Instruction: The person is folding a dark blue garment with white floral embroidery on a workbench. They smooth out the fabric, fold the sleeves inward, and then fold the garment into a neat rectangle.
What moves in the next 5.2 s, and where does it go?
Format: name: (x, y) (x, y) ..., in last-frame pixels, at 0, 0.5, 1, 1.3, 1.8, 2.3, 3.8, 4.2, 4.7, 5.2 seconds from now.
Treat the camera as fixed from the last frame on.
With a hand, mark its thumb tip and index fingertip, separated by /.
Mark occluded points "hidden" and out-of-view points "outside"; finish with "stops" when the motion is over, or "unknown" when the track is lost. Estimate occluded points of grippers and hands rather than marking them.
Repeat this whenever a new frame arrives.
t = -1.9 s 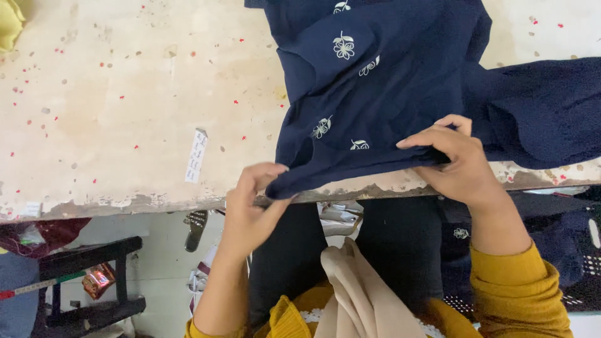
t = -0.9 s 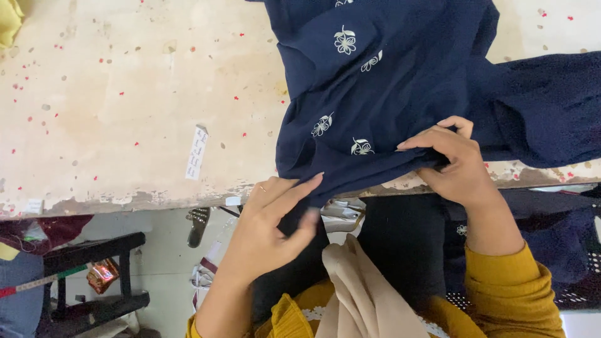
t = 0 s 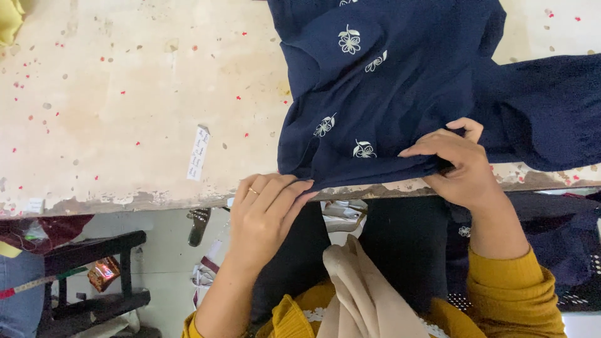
navy blouse with white floral embroidery: (399, 78) (402, 77) (401, 78) (399, 77) (400, 78) (401, 78) (394, 81) (399, 78) (233, 77) (238, 85)
left hand: (312, 190)/(306, 184) (302, 180)/(309, 187) (305, 185)/(306, 181) (303, 185)/(302, 174) (305, 191)/(299, 186) (304, 194)/(298, 189) (308, 184)/(310, 170) (376, 169)/(394, 157) (143, 176)/(141, 157) (167, 183)/(167, 170)
right hand: (429, 169)/(405, 159) (408, 188)/(402, 160) (414, 174)/(406, 178) (406, 182)/(396, 168) (415, 181)/(409, 175) (410, 181)/(406, 159) (406, 164)/(397, 170) (394, 174)/(393, 174) (494, 138)/(497, 119) (444, 111)/(425, 88)

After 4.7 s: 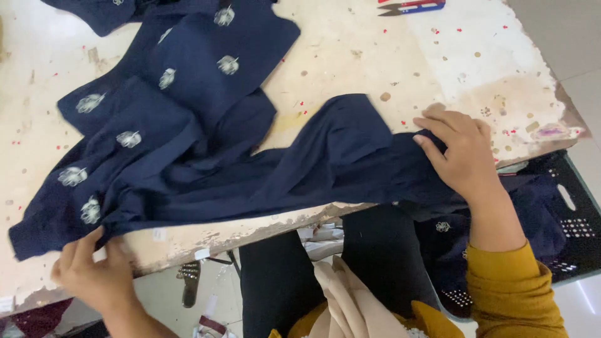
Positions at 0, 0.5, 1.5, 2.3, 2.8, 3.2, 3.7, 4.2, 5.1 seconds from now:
left hand: (112, 245)/(107, 227) (137, 246)/(135, 234) (130, 242)/(125, 233) (124, 237)/(119, 226) (129, 248)/(127, 236) (131, 243)/(127, 233) (131, 240)/(130, 231) (130, 238)/(127, 225) (125, 237)/(125, 220)
right hand: (419, 138)/(416, 122) (368, 125)/(347, 110) (472, 122)/(460, 110) (491, 84)/(486, 75) (476, 136)/(488, 136) (426, 119)/(424, 93) (394, 68)/(415, 81) (334, 35)/(314, 20) (460, 133)/(473, 123)

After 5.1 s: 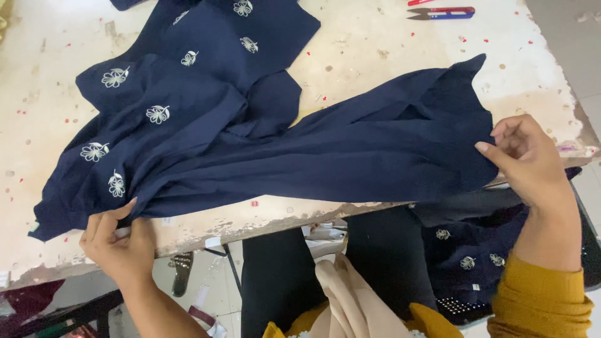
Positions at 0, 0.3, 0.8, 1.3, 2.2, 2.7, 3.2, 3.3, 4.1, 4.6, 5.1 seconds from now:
navy blouse with white floral embroidery: (202, 122) (204, 122) (205, 123) (204, 126) (209, 126) (211, 129) (213, 129) (213, 129) (212, 128) (213, 130) (200, 133)
left hand: (134, 222)/(136, 205) (135, 223)/(136, 204) (135, 221)/(137, 204) (133, 225)/(135, 207) (130, 229)/(132, 207) (132, 231)/(137, 208) (135, 229)/(138, 208) (134, 231)/(137, 209) (133, 230)/(138, 212) (134, 232)/(138, 211) (92, 228)/(93, 206)
right hand: (481, 144)/(495, 136) (479, 145)/(490, 129) (476, 161)/(478, 133) (476, 163)/(471, 147) (514, 121)/(552, 107) (490, 97)/(495, 94) (481, 98)/(492, 94) (470, 102)/(486, 87) (467, 99)/(455, 87) (470, 137)/(453, 113) (507, 170)/(496, 163)

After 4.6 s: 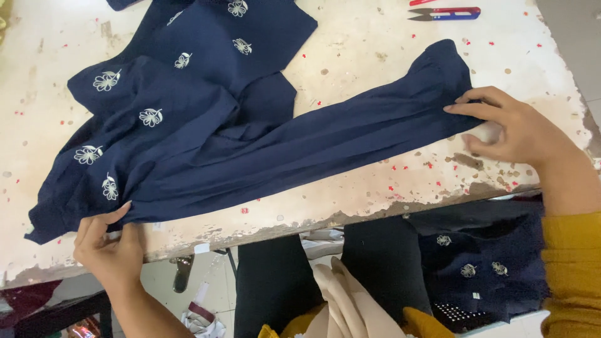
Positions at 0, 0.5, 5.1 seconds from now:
navy blouse with white floral embroidery: (199, 126) (182, 130) (223, 140)
left hand: (122, 226)/(126, 206) (81, 222)/(82, 200) (154, 229)/(144, 248)
right hand: (465, 137)/(448, 112) (500, 173)/(488, 165) unknown

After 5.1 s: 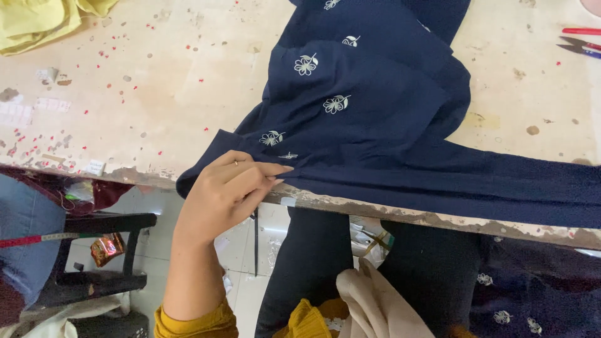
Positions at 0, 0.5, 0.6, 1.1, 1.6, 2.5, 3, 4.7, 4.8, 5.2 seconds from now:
navy blouse with white floral embroidery: (376, 117) (378, 115) (371, 110) (325, 111) (434, 111) (378, 156) (392, 175) (389, 64) (396, 80) (408, 117)
left hand: (277, 180)/(266, 194) (276, 169)/(296, 153) (248, 158)/(268, 150) (191, 152)/(202, 143) (174, 157)/(183, 157) (168, 153)/(165, 141) (166, 147)/(166, 142) (134, 54)/(133, 44) (172, 85)/(176, 82) (214, 130)/(217, 124)

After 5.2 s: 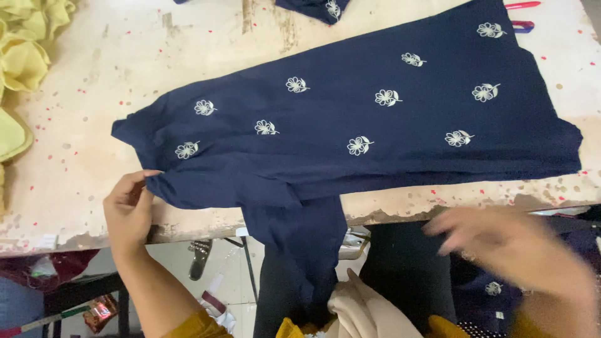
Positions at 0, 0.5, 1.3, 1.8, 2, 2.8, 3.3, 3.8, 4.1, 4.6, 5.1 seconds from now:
navy blouse with white floral embroidery: (343, 122) (343, 122) (399, 123) (353, 124) (342, 128) (346, 146) stops
left hand: (154, 179)/(156, 172) (143, 179)/(149, 174) (429, 175)/(436, 125) (344, 179)/(343, 139) (337, 202)/(335, 161) (254, 211)/(261, 204) (260, 229)/(270, 224) (263, 214)/(262, 214) (267, 221)/(271, 218) (246, 223)/(276, 229) (278, 252)/(270, 231)
right hand: (458, 237)/(438, 227) (349, 194)/(314, 182) (443, 202)/(444, 180) (388, 214)/(370, 188) (428, 178)/(411, 157) (448, 167)/(451, 163) (447, 181)/(428, 186) (439, 205)/(445, 194) (471, 208)/(474, 216) (478, 217)/(466, 193) (456, 227)/(446, 213)

